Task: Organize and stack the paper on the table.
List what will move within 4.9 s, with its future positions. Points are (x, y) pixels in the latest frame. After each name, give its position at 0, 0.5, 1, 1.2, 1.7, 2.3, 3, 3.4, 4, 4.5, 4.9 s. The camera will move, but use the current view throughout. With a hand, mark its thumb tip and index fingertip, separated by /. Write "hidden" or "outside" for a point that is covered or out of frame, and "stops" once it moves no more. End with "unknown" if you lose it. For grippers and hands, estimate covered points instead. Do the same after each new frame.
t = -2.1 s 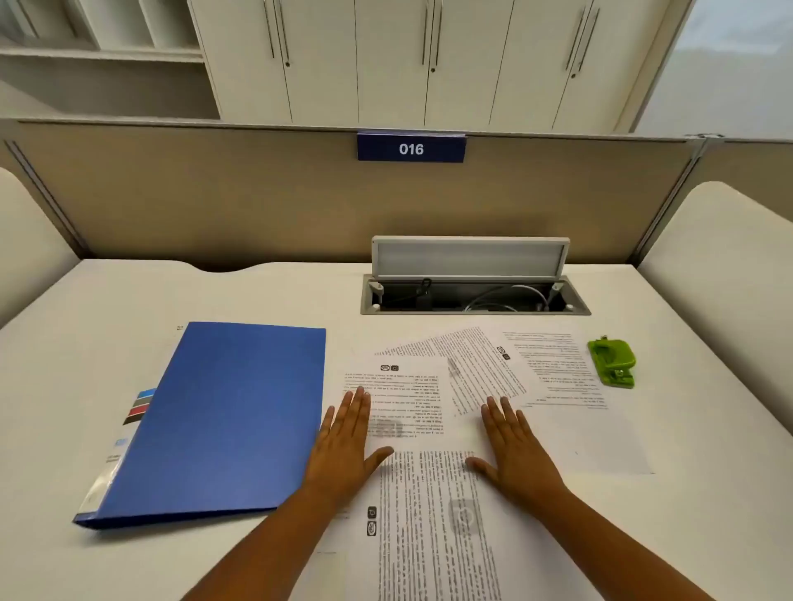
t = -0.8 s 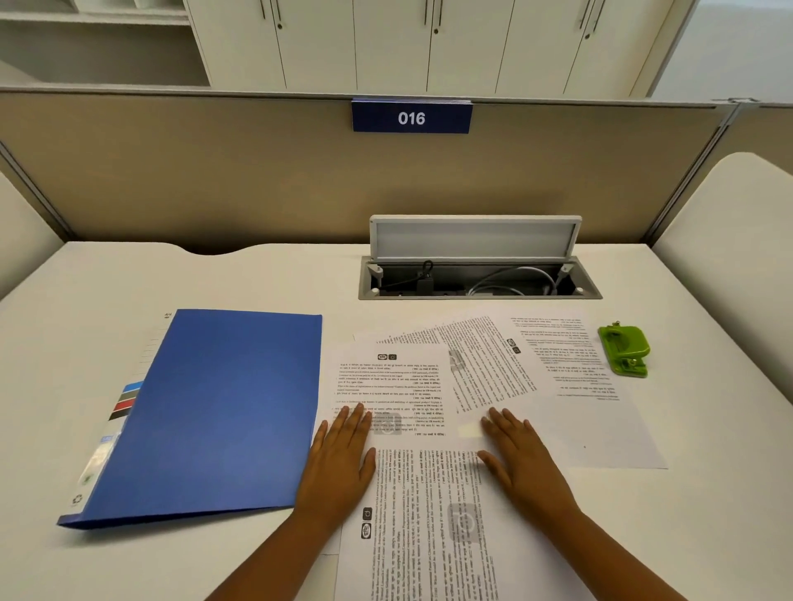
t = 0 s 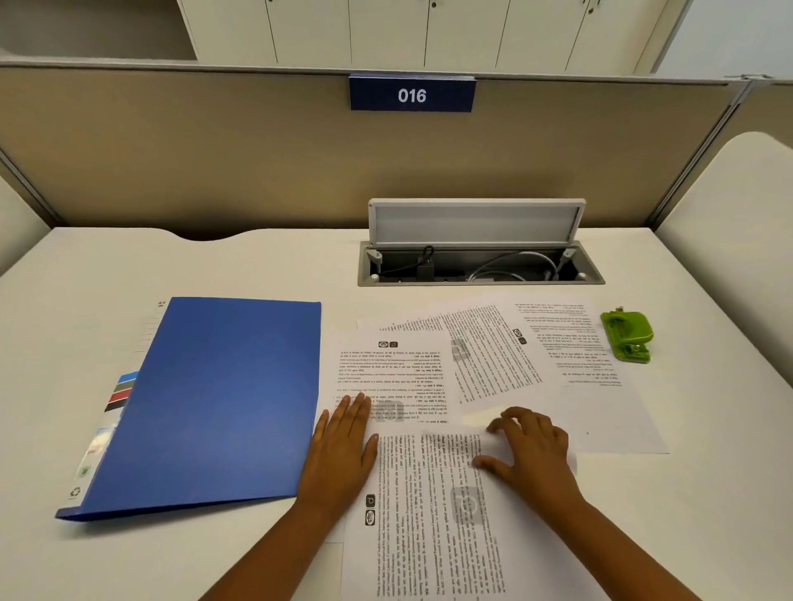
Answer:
printed sheet with logo, half page of text: (463, 514) (477, 473) (475, 426) (434, 416) (436, 421) (430, 420) (437, 428) (434, 425) (451, 360) (454, 373) (458, 368)
printed sheet with logo and bold headings: (390, 384) (390, 384) (365, 407) (353, 407) (353, 407) (353, 407) (356, 410) (352, 374) (346, 312) hidden hidden
left hand: (376, 431)/(363, 397) (372, 427)/(357, 385) (396, 482)/(366, 433) (403, 482)/(368, 430) (407, 488)/(374, 435) (413, 492)/(378, 437) (403, 495)/(384, 443) (387, 467)/(357, 422) (357, 353)/(368, 335) (382, 377)/(371, 348) (382, 386)/(382, 361)
right hand: (472, 453)/(491, 435) (501, 419)/(516, 420) (521, 400)/(541, 399) (483, 420)/(510, 408) (457, 434)/(492, 416) (438, 437)/(477, 413) (464, 413)/(468, 411) (480, 424)/(471, 408) (498, 391)/(506, 361) (491, 409)/(502, 374) (491, 408)/(501, 372)

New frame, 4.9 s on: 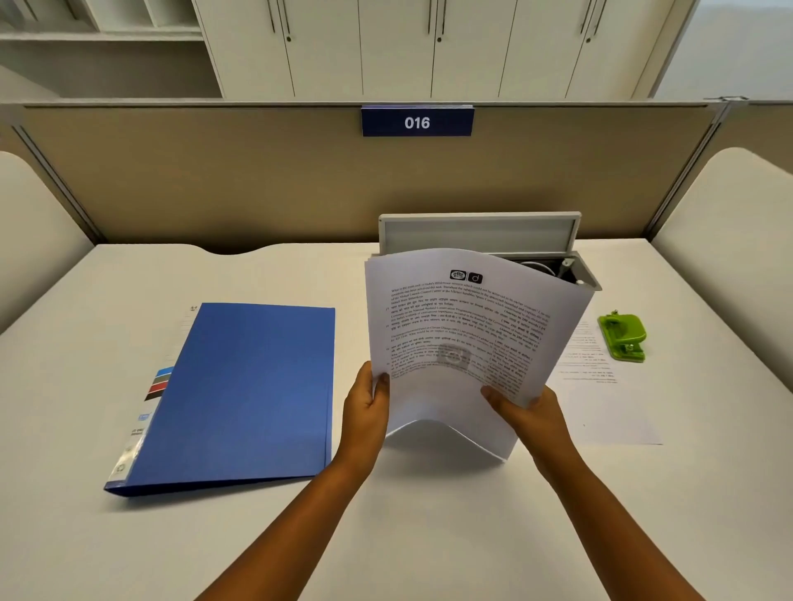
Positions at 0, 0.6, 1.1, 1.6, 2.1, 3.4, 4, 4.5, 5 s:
printed sheet with logo, half page of text: (456, 352) (437, 370) (415, 417) (413, 415) (415, 415) (416, 417) (396, 430) (389, 490) (389, 493)
printed sheet with logo, full page of text: (504, 346) (504, 346) (493, 350) (476, 348) (454, 338) (552, 304) (486, 370) (450, 420) (440, 419)
printed sheet with plain text paragraphs: (597, 387) (597, 387) (597, 387) (559, 363) (546, 360) (530, 364) stops
left hand: (390, 371)/(390, 350) (367, 401)/(373, 402) (352, 440)/(358, 437) (353, 442)/(358, 438) (355, 442)/(360, 437) (353, 442)/(359, 438) (355, 443)/(361, 435) (355, 439)/(362, 441) (355, 441)/(361, 444)
right hand: (487, 390)/(497, 361) (488, 401)/(494, 385) (525, 385)/(559, 370) (502, 393)/(545, 371) (510, 399)/(500, 369) (573, 302)/(614, 276) (398, 361)/(412, 320) (351, 413)/(358, 370) (457, 468)/(458, 439)

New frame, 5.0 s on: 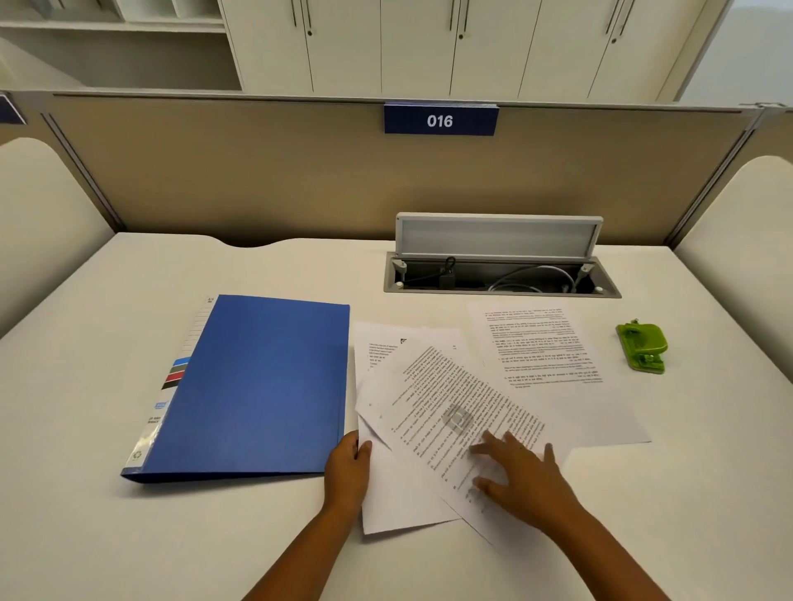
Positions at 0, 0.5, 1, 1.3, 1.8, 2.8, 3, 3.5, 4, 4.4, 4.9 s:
printed sheet with logo, full page of text: (458, 424) (435, 404) (416, 406) (428, 354) (443, 342) (444, 361) (447, 358) (426, 360) (413, 420) (421, 415) (386, 512)
printed sheet with plain text paragraphs: (554, 369) (554, 369) (554, 369) (554, 369) (554, 369) (554, 369) (554, 369) (554, 369) (554, 369) (574, 363) (446, 400)
left hand: (367, 439)/(373, 443) (366, 436)/(371, 434) (365, 429)/(367, 416) (371, 388)/(373, 368) (376, 375)/(376, 358) (331, 298)/(347, 301) (359, 314)/(358, 306) (348, 380)/(361, 389) (347, 416)/(357, 429) (357, 417)/(366, 420) (358, 417)/(365, 418)
right hand: (469, 473)/(470, 443) (416, 463)/(429, 414) (437, 424)/(464, 388) (504, 376)/(497, 354) (500, 375)/(500, 351) (538, 331)/(521, 324) (543, 332)/(528, 324) (509, 358)/(500, 344) (507, 436)/(547, 399) (537, 423)/(537, 399) (429, 500)/(418, 469)

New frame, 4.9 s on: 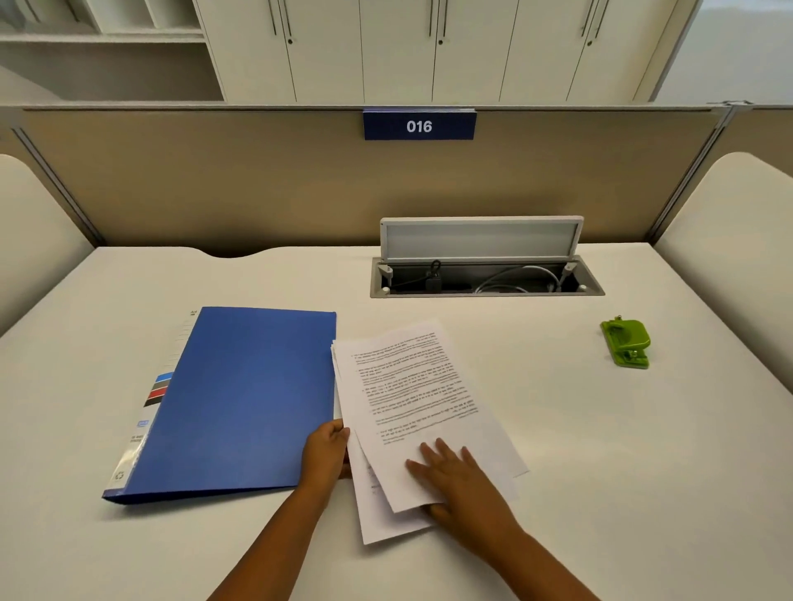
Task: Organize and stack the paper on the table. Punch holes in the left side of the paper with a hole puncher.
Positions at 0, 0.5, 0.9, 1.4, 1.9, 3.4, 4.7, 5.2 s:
printed sheet with plain text paragraphs: (421, 409) (412, 424) (403, 403) (429, 360) (441, 356) (448, 371) (444, 361) (448, 389)
green hole punch: (626, 341) (626, 341) (626, 341) (626, 341) (626, 341) (626, 341) (570, 391) (547, 426)
left hand: (346, 426)/(354, 426) (356, 421)/(355, 425) (345, 401)/(349, 397) (364, 362)/(359, 345) (362, 355)/(363, 343) (382, 407)/(383, 399) (381, 408)/(387, 399) (378, 427)/(383, 418)
right hand: (420, 506)/(408, 476) (402, 506)/(398, 461) (484, 405)/(499, 375) (486, 368)/(490, 344) (505, 362)/(497, 348) (557, 378)/(556, 373) (577, 371)/(579, 372) (552, 403)/(554, 402)

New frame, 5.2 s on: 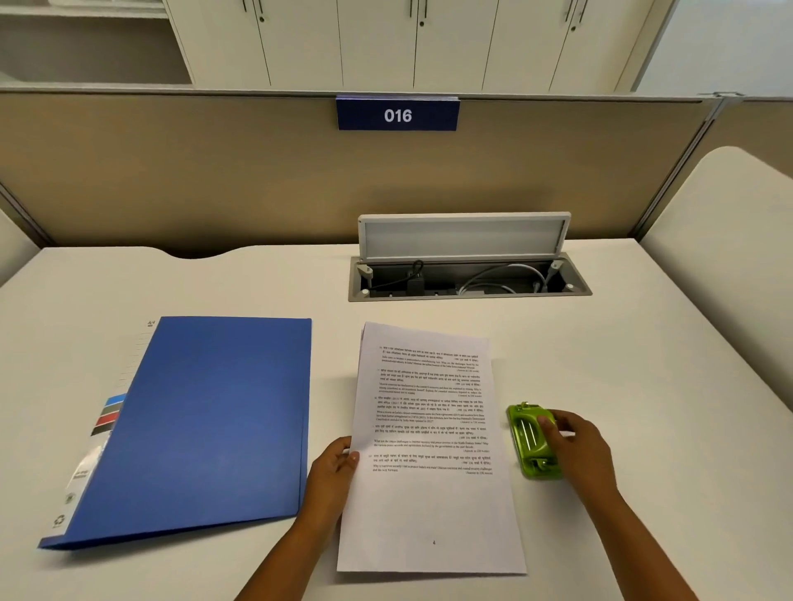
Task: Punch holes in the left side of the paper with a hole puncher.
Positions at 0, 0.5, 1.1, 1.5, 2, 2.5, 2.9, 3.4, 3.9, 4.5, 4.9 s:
printed sheet with plain text paragraphs: (429, 440) (429, 446) (429, 449) (427, 454) (430, 454) (418, 437) (428, 442) (439, 457) stops
green hole punch: (535, 440) (525, 442) (525, 441) (526, 442) (523, 440) (523, 440) (525, 441) (520, 438) (514, 436) stops
left hand: (356, 449)/(362, 437) (360, 448)/(366, 438) (356, 450)/(362, 439) (353, 450)/(354, 436) (359, 441)/(364, 430) (345, 418)/(354, 408) (359, 416)/(368, 408) (368, 439)/(359, 418) (373, 447)/(359, 416) (372, 444)/(356, 417) (368, 444)/(361, 423)
right hand: (541, 416)/(543, 413) (529, 417)/(529, 419) (527, 416)/(529, 418) (526, 416)/(529, 421) (527, 418)/(528, 420) (527, 417)/(529, 421) (526, 416)/(527, 420) (525, 416)/(524, 423) (514, 412)/(516, 417) (531, 390)/(523, 410) (530, 372)/(519, 377)

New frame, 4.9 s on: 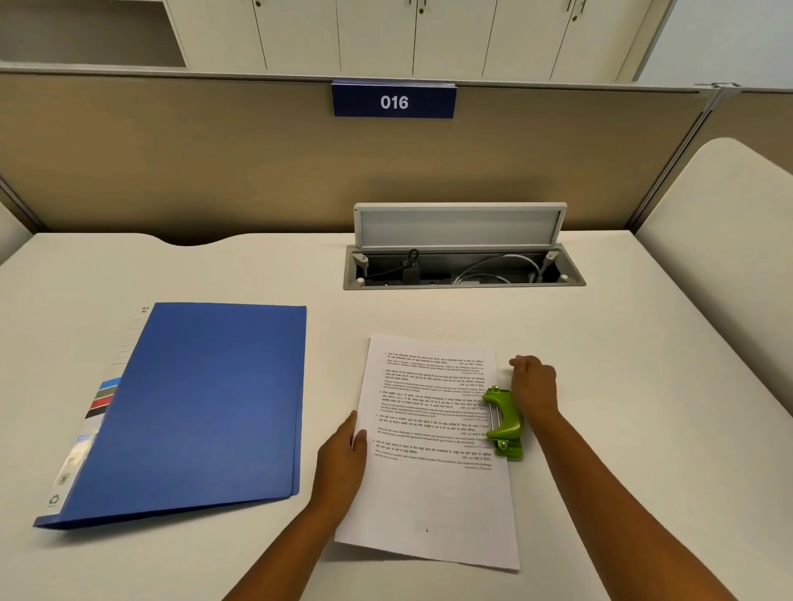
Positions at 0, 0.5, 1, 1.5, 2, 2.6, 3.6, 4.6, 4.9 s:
green hole punch: (503, 423) (503, 425) (503, 425) (503, 426) (502, 426) (503, 426) (506, 421) (510, 412) (555, 396)
left hand: (362, 429)/(355, 409) (352, 421)/(355, 429) (352, 418)/(351, 419) stops
right hand: (522, 360)/(512, 365) (514, 367)/(514, 361) (516, 366)/(516, 364) (515, 363)/(521, 368) (511, 362)/(520, 368) (515, 368)/(519, 371) (540, 382)/(532, 396) (509, 411)/(517, 422) (555, 394)/(564, 407)

